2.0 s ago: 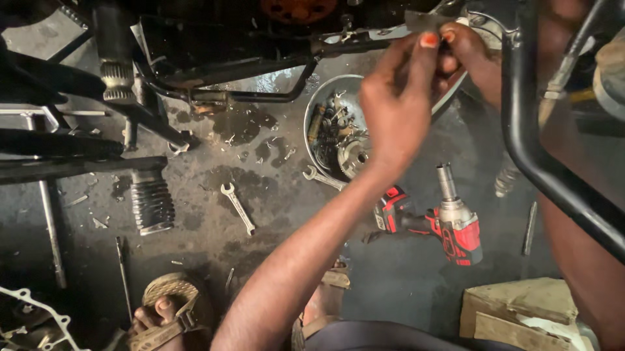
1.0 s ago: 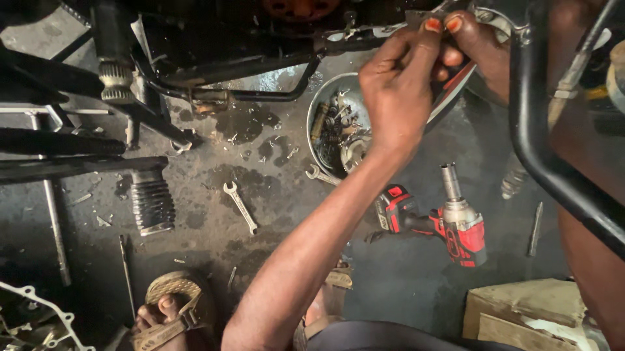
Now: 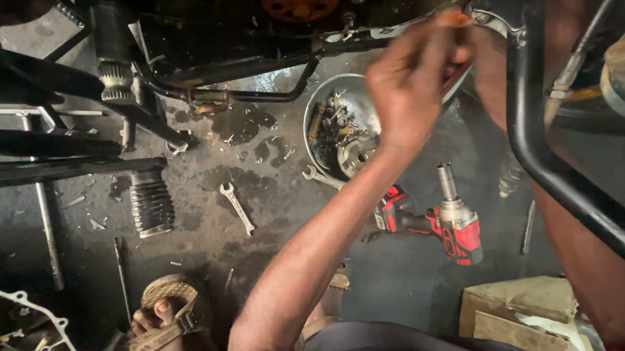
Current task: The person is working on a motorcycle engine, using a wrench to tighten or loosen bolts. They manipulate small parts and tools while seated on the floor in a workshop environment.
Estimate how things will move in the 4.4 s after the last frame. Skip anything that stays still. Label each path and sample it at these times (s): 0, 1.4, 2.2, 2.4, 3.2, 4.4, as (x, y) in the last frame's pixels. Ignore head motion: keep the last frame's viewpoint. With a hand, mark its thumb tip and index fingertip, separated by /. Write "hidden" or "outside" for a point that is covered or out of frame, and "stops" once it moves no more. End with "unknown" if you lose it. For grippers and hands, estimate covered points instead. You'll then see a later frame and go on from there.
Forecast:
white-handled knife: hidden (429, 10) (425, 14) (427, 9) (450, 3) (423, 7)
left hand: (451, 23)/(461, 19) (432, 26)/(446, 26) (429, 30)/(443, 31) (433, 26)/(449, 24) (454, 27)/(461, 21) (429, 25)/(441, 22)
right hand: (472, 44)/(477, 37) (475, 36)/(483, 33) (470, 35)/(482, 33) (471, 35)/(483, 32) (473, 21)/(487, 19) (456, 35)/(485, 24)

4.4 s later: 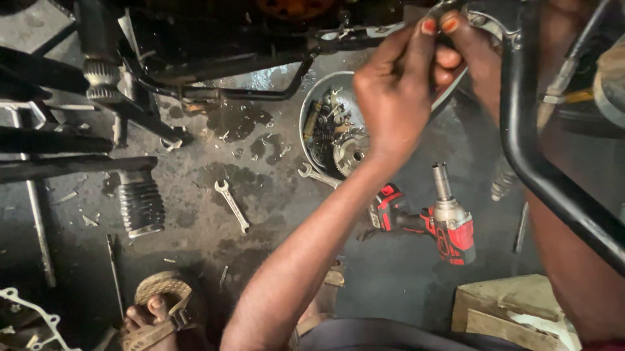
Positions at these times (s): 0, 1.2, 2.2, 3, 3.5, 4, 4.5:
white-handled knife: (420, 14) hidden (414, 82) (428, 55) (445, 43) (408, 70) (385, 90)
left hand: (425, 32)/(437, 29) (446, 19)/(454, 20) (363, 123)/(360, 113) (350, 126)/(349, 111) (353, 125)/(353, 111) (373, 123)/(369, 102) (409, 145)/(390, 96)
right hand: (452, 42)/(480, 33) (463, 49)/(478, 40) (403, 89)/(429, 80) (427, 63)/(446, 59) (432, 50)/(447, 51) (395, 71)/(424, 67) (382, 78)/(403, 84)

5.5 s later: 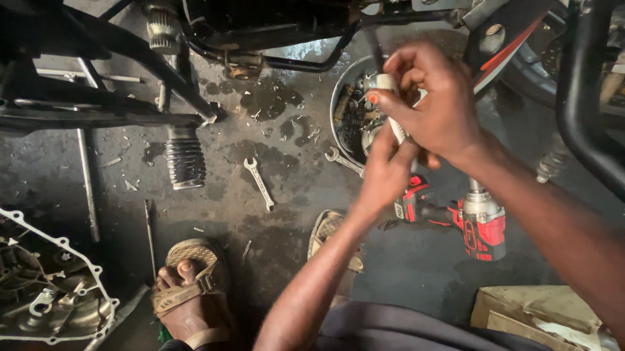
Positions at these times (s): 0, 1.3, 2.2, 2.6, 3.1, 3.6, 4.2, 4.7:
white-handled knife: (390, 96) (388, 59) (392, 61) (394, 63) (394, 56) (388, 52) (398, 115) (392, 124)
left hand: (417, 136)/(427, 124) (389, 90)/(391, 109) (407, 82)/(417, 92) (408, 87)/(422, 85) (418, 79)/(431, 77) (430, 80)/(437, 76) (420, 135)/(424, 142) (413, 143)/(419, 149)
right hand: (377, 93)/(393, 68) (403, 31)/(405, 40) (394, 40)/(411, 44) (388, 45)/(406, 45) (401, 34)/(413, 34) (391, 38)/(405, 42) (390, 27)/(408, 30) (381, 25)/(387, 30)

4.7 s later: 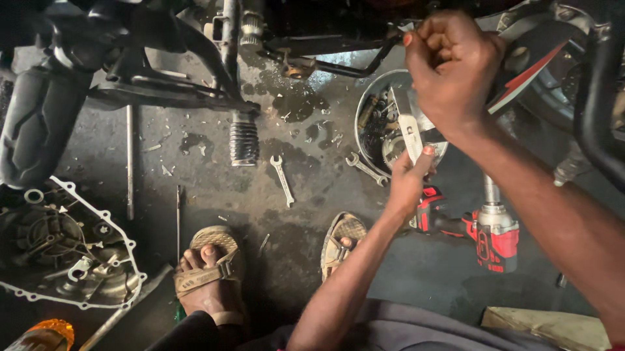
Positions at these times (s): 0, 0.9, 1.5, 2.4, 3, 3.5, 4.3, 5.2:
white-handled knife: (409, 131) (408, 152) (416, 127) (400, 128) (418, 109) (434, 70) (433, 66) (428, 63)
left hand: (428, 150)/(433, 157) (427, 163)/(430, 161) (426, 159)/(434, 148) (403, 142)/(426, 151) (411, 124)/(424, 142) (420, 90)/(427, 116) (417, 88)/(421, 116) (414, 83)/(421, 108)
right hand: (414, 37)/(419, 41) (372, 121)/(374, 123) (348, 174)/(348, 171) (402, 103)/(410, 87) (427, 81)/(433, 85) (465, 54)/(461, 51) (462, 53)/(458, 57) (459, 54)/(457, 59)

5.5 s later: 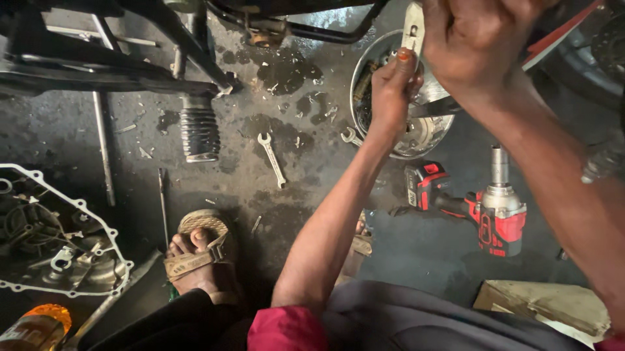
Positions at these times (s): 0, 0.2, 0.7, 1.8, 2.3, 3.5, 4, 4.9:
left hand: (405, 51)/(417, 81) (408, 51)/(424, 75) (429, 65)/(441, 59) (405, 45)/(407, 77) (408, 49)/(414, 79) (432, 53)/(453, 76) (426, 53)/(452, 69) (437, 82)/(453, 81)
right hand: (449, 6)/(451, 21) (445, 6)/(445, 16) (426, 10)/(418, 8) (447, 2)/(456, 20) (462, 6)/(452, 18) outside/(425, 11) (440, 9)/(429, 9) (427, 18)/(429, 15)

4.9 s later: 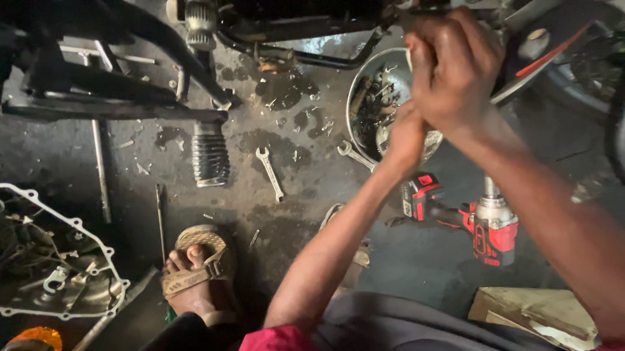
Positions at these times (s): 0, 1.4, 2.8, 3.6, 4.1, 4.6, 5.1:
white-handled knife: (408, 57) (461, 45) (472, 43) (468, 45) (459, 52) (468, 45) (461, 50)
left hand: (431, 97)/(446, 96) (445, 69)/(450, 98) (454, 66)/(460, 95) (451, 69)/(457, 97) (442, 72)/(444, 100) (453, 68)/(458, 93) (443, 69)/(448, 97)
right hand: (424, 42)/(427, 40) (493, 29)/(488, 31) (514, 31)/(518, 57) (511, 30)/(506, 51) (486, 35)/(489, 52) (491, 23)/(499, 38) (491, 32)/(485, 39)

